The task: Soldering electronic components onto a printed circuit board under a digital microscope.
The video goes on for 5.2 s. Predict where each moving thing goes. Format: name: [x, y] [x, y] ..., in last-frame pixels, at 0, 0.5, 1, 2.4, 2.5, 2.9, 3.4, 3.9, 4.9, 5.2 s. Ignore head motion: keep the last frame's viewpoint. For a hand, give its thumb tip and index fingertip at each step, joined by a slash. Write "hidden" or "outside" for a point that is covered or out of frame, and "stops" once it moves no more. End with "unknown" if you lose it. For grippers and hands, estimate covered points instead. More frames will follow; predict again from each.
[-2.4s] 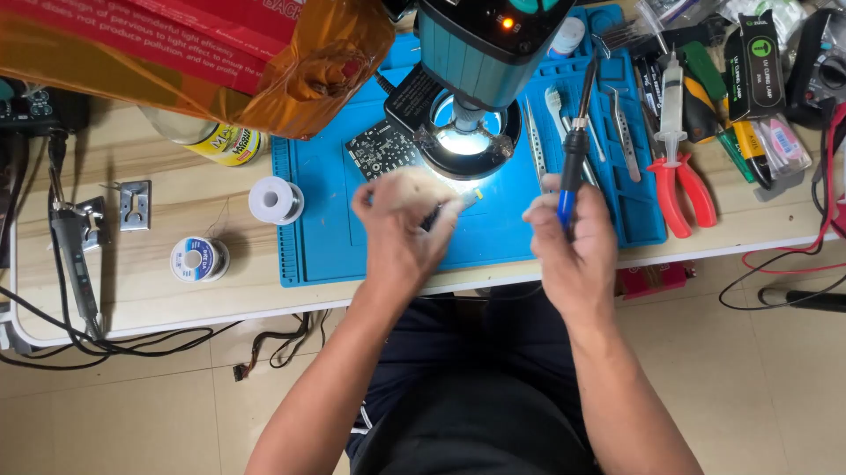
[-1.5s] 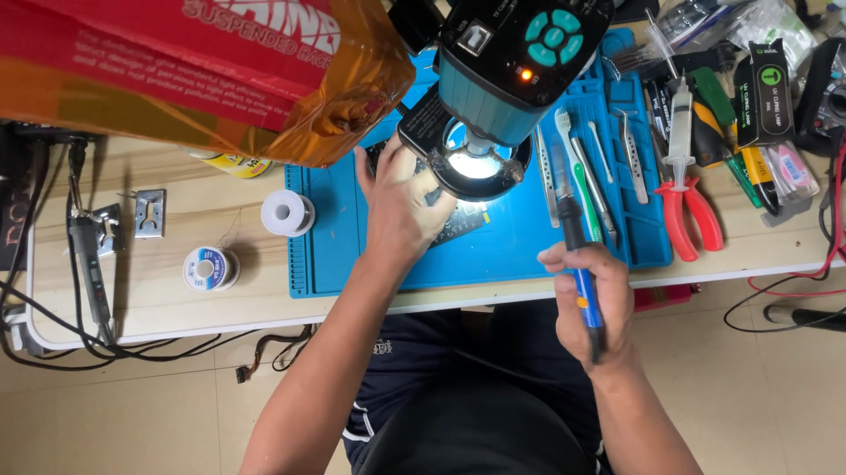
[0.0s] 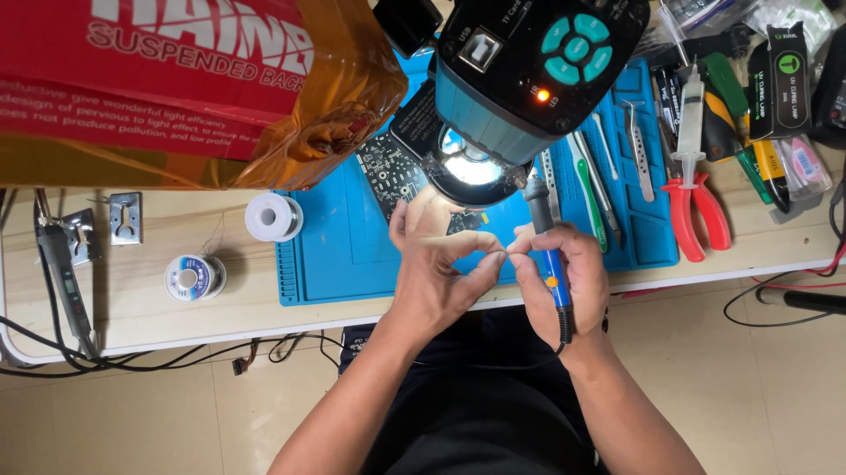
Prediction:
blue-handled soldering iron: [549, 244] [565, 233] [568, 246] [517, 229] [515, 225] [515, 216] [516, 214] [512, 211] [533, 212] [549, 225]
black printed circuit board: [416, 181] [416, 181] [431, 187] [432, 210] [430, 210] [435, 205] [434, 207] [438, 200] [447, 192] [449, 192]
left hand: [496, 257]/[489, 261] [475, 238]/[469, 247] [445, 185]/[444, 176] [449, 171]/[436, 172] [439, 166]/[428, 178] [446, 170]/[429, 184] [448, 168]/[424, 181] [454, 180]/[426, 191] [455, 181]/[438, 179] [458, 180]/[435, 180]
right hand: [514, 249]/[533, 243] [542, 247]/[547, 229] [551, 241]/[556, 218] [482, 237]/[502, 209] [478, 229]/[505, 210] [478, 222]/[515, 211] [479, 222]/[516, 213] [479, 217]/[518, 214] [505, 220]/[527, 184] [531, 224]/[536, 181]

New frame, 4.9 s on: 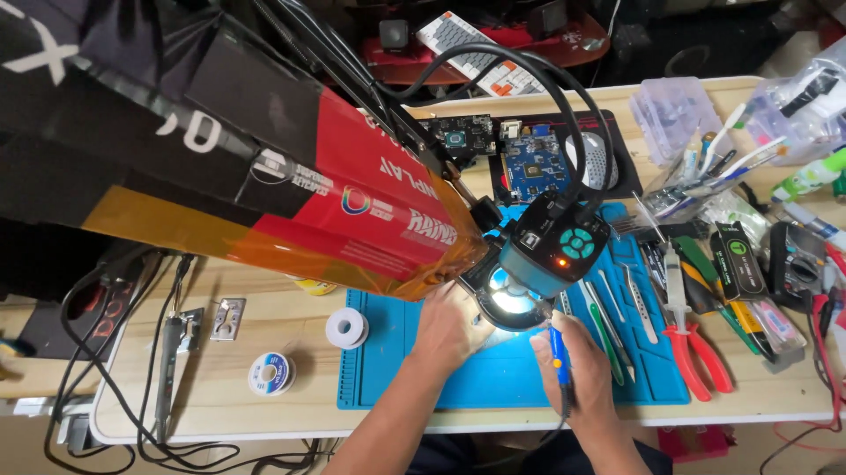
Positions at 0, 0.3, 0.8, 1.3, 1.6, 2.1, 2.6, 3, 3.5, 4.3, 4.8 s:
blue-handled soldering iron: [556, 340] [570, 349] [573, 348] [582, 344] [591, 347] [595, 355] [599, 358] [593, 357] [588, 355] stops
left hand: [492, 311]/[479, 309] [493, 312]/[475, 309] [495, 317]/[471, 318] [494, 317]/[471, 315] [493, 317]/[468, 322] [493, 316]/[468, 320] [494, 314]/[473, 290] [491, 309]/[473, 281] [490, 321]/[472, 287] [493, 309]/[474, 279] [497, 309]/[476, 275]
right hand: [533, 345]/[550, 317] [556, 347]/[558, 314] [555, 342]/[553, 320] [567, 340]/[559, 322] [577, 338]/[571, 322] [577, 348]/[571, 332] [577, 343]/[576, 331] [571, 342]/[566, 336] [568, 345]/[565, 332] [564, 340]/[560, 329] [565, 338]/[562, 329]

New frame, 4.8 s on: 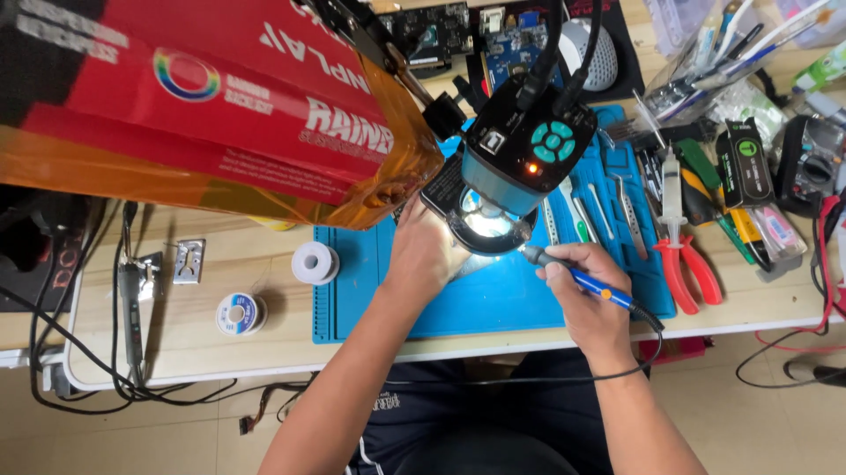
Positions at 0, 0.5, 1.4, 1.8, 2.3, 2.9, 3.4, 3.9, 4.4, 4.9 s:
left hand: [477, 234]/[454, 198] [476, 246]/[451, 209] [476, 246]/[452, 235] [475, 239]/[450, 238] [475, 241]/[448, 248] [474, 242]/[450, 243] [476, 243]/[451, 225] [474, 243]/[451, 221] [473, 244]/[451, 237] [476, 241]/[452, 227]

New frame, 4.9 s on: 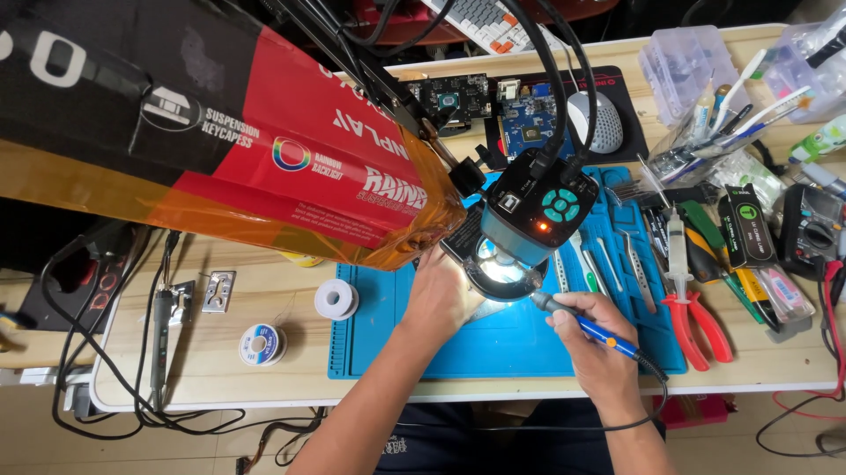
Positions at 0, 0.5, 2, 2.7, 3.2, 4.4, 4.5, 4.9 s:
left hand: [489, 286]/[467, 271] [486, 289]/[465, 284] [486, 292]/[470, 255] [489, 287]/[474, 242] [489, 286]/[477, 246] [496, 284]/[482, 235] [492, 283]/[480, 241] [482, 276]/[475, 254]

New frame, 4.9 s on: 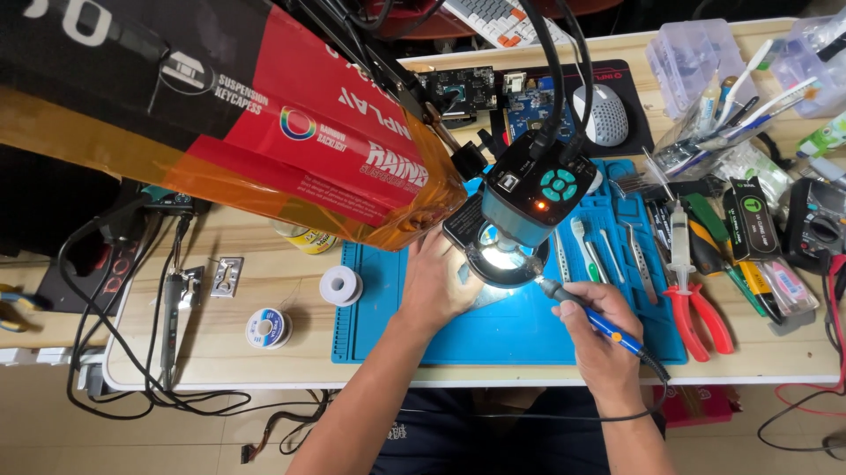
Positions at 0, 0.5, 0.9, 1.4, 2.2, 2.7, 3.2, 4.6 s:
blue-handled soldering iron: [587, 313] [621, 407] [486, 443] [408, 466] [194, 300] [202, 285] [210, 287] [200, 321]
left hand: [484, 264]/[477, 242] [449, 349]/[451, 334] [489, 460]/[498, 466] [423, 467]/[430, 458] [203, 308]/[191, 285] [212, 293]/[198, 274] [220, 298]/[204, 282] [330, 282]/[305, 251]
right hand: [566, 303]/[567, 287] [607, 403]/[633, 388] [478, 467]/[495, 448] outside [612, 396]/[639, 395] [608, 426]/[635, 403] [610, 430]/[632, 410] [612, 267]/[619, 271]

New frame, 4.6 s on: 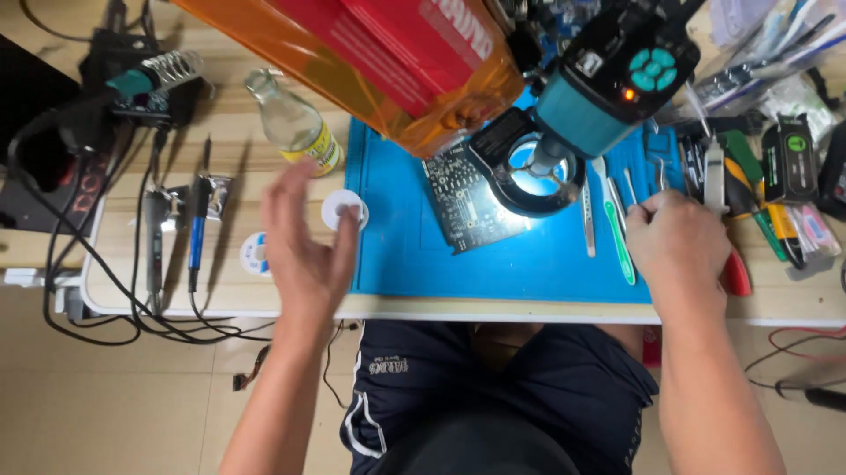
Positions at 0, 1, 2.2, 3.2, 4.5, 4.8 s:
glass bottle with yellow label: [295, 127] [260, 185] [442, 292] [445, 297] [267, 149] [266, 132]
white cotton swab: [632, 189] [644, 281] [517, 297] [498, 303] [569, 252] [555, 206]
left hand: [344, 203]/[316, 165] [312, 191]/[228, 153] [435, 328]/[451, 253] [416, 289]/[456, 254] [310, 153]/[248, 137] [306, 134]/[246, 121]
right hand: [639, 208]/[644, 214] [625, 334]/[641, 287] [536, 300]/[540, 278] [518, 305]/[524, 311] [603, 263]/[600, 261] [576, 214]/[574, 215]

